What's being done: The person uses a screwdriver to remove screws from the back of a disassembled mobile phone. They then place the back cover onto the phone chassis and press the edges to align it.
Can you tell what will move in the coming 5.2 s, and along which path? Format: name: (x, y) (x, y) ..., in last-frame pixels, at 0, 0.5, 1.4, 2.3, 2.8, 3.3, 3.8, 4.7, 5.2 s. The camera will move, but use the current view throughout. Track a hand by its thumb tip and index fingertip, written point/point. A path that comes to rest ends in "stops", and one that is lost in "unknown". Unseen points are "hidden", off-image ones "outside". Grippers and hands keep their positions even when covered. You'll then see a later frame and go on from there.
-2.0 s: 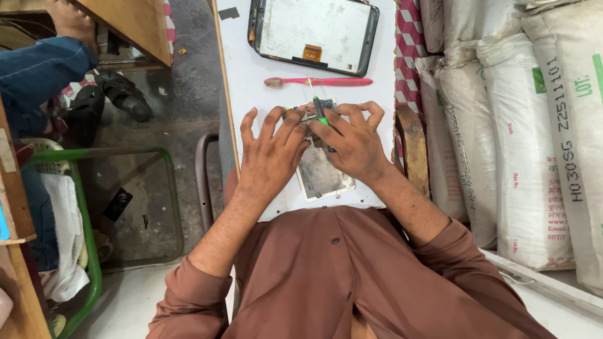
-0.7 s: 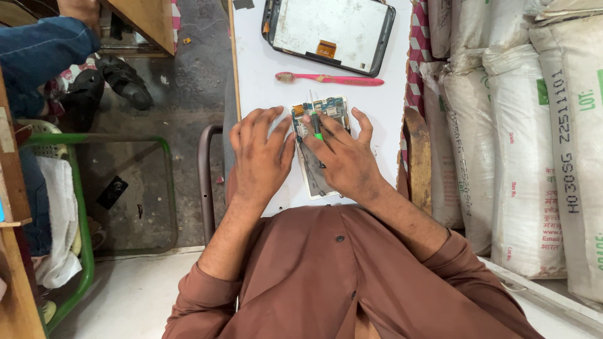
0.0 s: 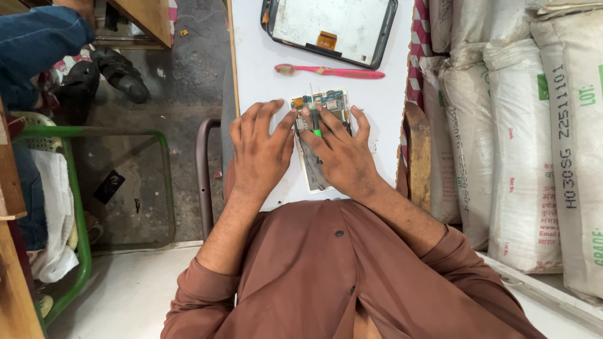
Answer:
green and black screwdriver: (316, 122) (411, 119) (383, 121) (375, 119) (379, 118) (401, 114) (389, 153) (372, 157) (368, 159)
left hand: (288, 132)/(292, 112) (284, 126)/(292, 113) (290, 133)/(296, 109) (306, 133)/(308, 114) (300, 128)/(294, 100) (305, 150)/(298, 117) (317, 189)/(315, 177) (328, 191)/(318, 176) (342, 190)/(330, 174)
right hand: (321, 147)/(304, 132) (403, 132)/(401, 118) (373, 135)/(367, 126) (376, 145)/(366, 133) (378, 143)/(367, 131) (388, 125)/(385, 119) (363, 175)/(374, 160) (349, 187)/(360, 174) (353, 186)/(358, 174)

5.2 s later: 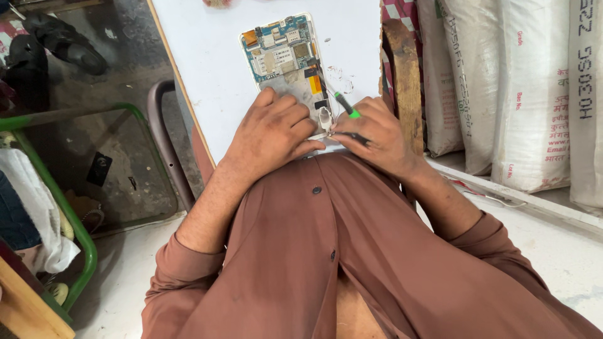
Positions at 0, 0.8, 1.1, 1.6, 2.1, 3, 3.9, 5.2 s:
green and black screwdriver: (347, 107) (344, 115) (373, 98) (429, 136) (358, 127) stops
left hand: (320, 148)/(304, 132) (323, 137)/(315, 130) (323, 137)/(310, 132) (322, 139)/(320, 127) (322, 148)/(331, 140) (321, 129)/(319, 112) (319, 119)/(322, 108) (318, 108)/(330, 104)
right hand: (334, 141)/(336, 127) (340, 139)/(335, 131) (365, 119)/(358, 106) (420, 147)/(410, 123) (335, 126)/(346, 121) (343, 129)/(341, 121) (341, 129)/(338, 118) (338, 130)/(339, 123)

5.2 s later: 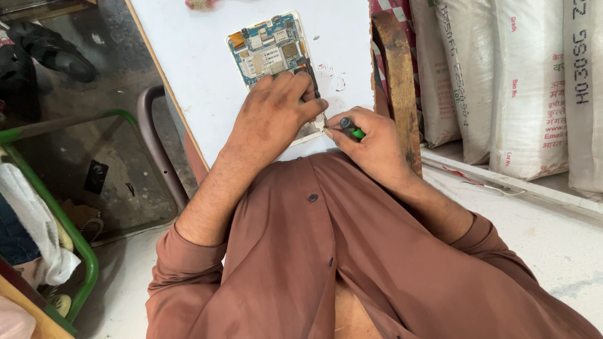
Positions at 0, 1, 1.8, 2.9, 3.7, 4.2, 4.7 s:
green and black screwdriver: (352, 129) (334, 140) (339, 140) (362, 121) (353, 115) stops
right hand: (330, 133)/(332, 124) (340, 137)/(329, 125) (339, 143)/(328, 125) (349, 121)/(343, 110) (330, 116)/(338, 105) (335, 116)/(336, 117) (332, 116)/(336, 110)

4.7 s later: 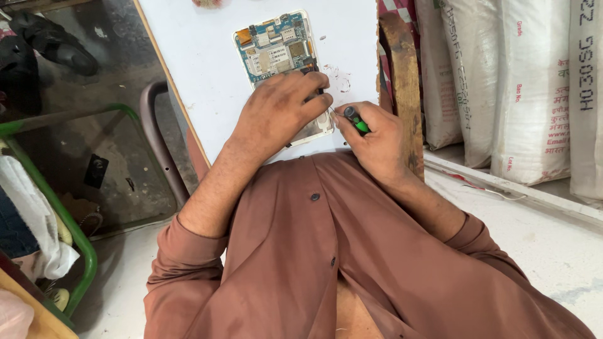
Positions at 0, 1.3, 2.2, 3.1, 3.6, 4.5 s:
green and black screwdriver: (356, 120) (346, 123) (346, 122) (347, 125) (345, 137) (352, 135)
left hand: (313, 107)/(323, 99) (311, 113)/(317, 109) (314, 117)/(313, 114) (316, 117)/(315, 115) (316, 114)/(311, 116) (318, 119)/(318, 114)
right hand: (336, 117)/(339, 111) (339, 123)/(336, 113) (334, 125)/(340, 117) (334, 127)/(341, 124) (343, 138)/(332, 124) (338, 141)/(338, 132)

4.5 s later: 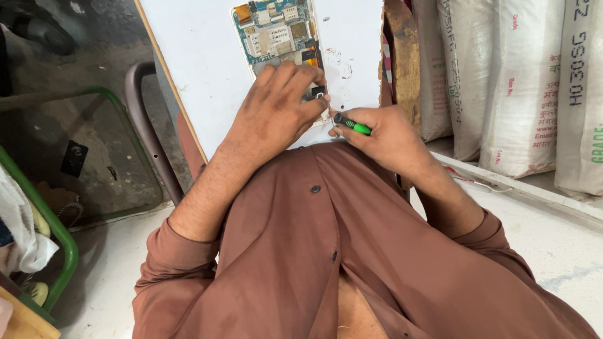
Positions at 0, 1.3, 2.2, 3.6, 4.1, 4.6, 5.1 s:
green and black screwdriver: (353, 125) (351, 135) (360, 131) (360, 114) (351, 128) (352, 130) (349, 136)
left hand: (320, 108)/(320, 103) (319, 115)/(321, 104) (305, 122)/(301, 114) (312, 126)/(306, 125) (309, 128)/(307, 130) (307, 121)/(312, 119) (308, 121)/(311, 121)
right hand: (339, 131)/(339, 122) (340, 137)/(332, 126) (344, 135)/(348, 128) (346, 124)/(338, 119) (346, 130)/(334, 115) (355, 131)/(335, 118) (356, 133)/(332, 119)

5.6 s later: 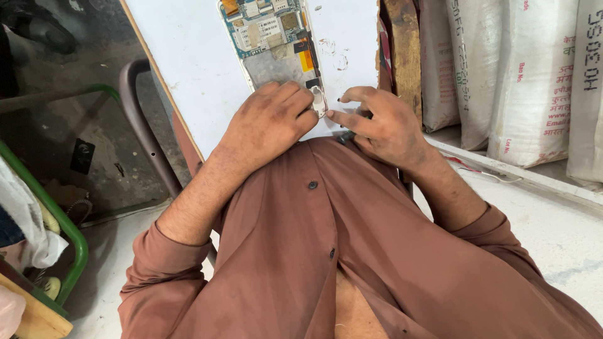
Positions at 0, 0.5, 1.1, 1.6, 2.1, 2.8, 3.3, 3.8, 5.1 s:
green and black screwdriver: (351, 132) (360, 121) (363, 119) (363, 119) (363, 120) (363, 118) (362, 118) (361, 117) (347, 127)
left hand: (302, 117)/(302, 119) (304, 117)/(308, 115) (292, 128)/(299, 122) (295, 127)/(308, 117) (301, 123)/(314, 111) (306, 126)/(303, 126) (309, 126)/(310, 122) (305, 123)/(315, 119) (305, 122)/(310, 123)
right hand: (352, 122)/(328, 114) (340, 125)/(332, 114) (343, 124)/(330, 113) (344, 124)/(330, 113) (343, 124)/(329, 114) (349, 121)/(330, 114) (348, 120)/(329, 114) (350, 122)/(329, 113) (332, 124)/(336, 115)

